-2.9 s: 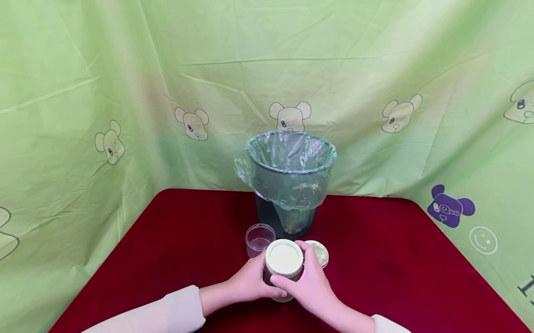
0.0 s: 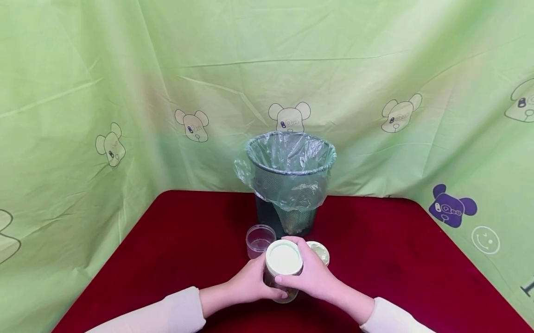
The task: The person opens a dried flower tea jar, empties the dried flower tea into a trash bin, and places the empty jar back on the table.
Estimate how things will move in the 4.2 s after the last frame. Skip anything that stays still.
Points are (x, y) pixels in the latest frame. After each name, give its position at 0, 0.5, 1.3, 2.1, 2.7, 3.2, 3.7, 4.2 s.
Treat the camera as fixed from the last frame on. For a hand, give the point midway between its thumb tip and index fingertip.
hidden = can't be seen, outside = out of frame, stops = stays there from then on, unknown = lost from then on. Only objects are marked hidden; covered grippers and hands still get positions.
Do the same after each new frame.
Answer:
pale green jar lid: (284, 258) (290, 247) (317, 231) (334, 221) (330, 226) (329, 227) (328, 229) (327, 232)
right hand: (285, 260) (291, 249) (320, 233) (340, 222) (336, 229) (335, 229) (334, 233) (335, 238)

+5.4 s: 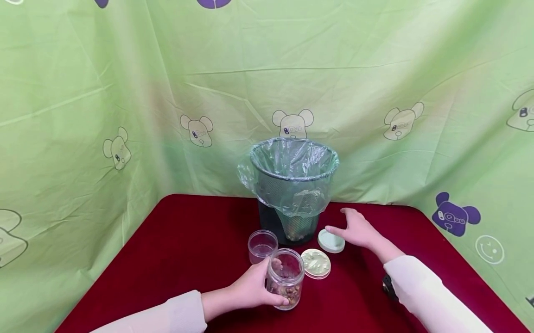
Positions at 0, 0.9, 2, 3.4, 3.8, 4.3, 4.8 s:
clear glass tea jar: (285, 278) (284, 279) (285, 279) (272, 251) (261, 232) (243, 194) (237, 169)
left hand: (293, 283) (293, 283) (293, 282) (281, 256) (269, 232) (250, 194) (243, 168)
right hand: (341, 219) (352, 157) (339, 155) stops

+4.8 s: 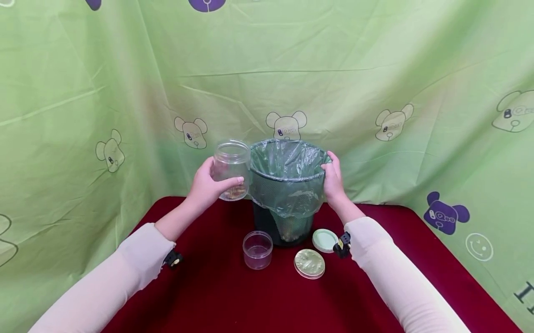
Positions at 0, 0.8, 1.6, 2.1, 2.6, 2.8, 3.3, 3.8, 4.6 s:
clear glass tea jar: (231, 170) (234, 148) (243, 145) (244, 145) (246, 145) (247, 144) (249, 144) (252, 145) (254, 145)
left hand: (238, 169) (239, 149) (246, 146) (249, 146) (250, 147) (251, 145) (251, 144) (253, 142) (256, 142)

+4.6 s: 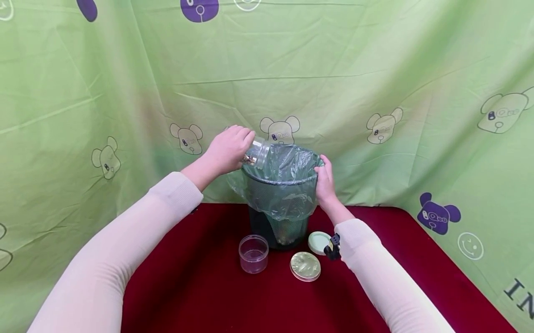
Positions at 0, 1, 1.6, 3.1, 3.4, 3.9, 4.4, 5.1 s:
clear glass tea jar: (248, 150) (253, 147) (255, 147) (259, 147) (260, 147) (261, 146) stops
left hand: (250, 147) (257, 139) (260, 138) (269, 146) (271, 144) (274, 140) (277, 143) (283, 146)

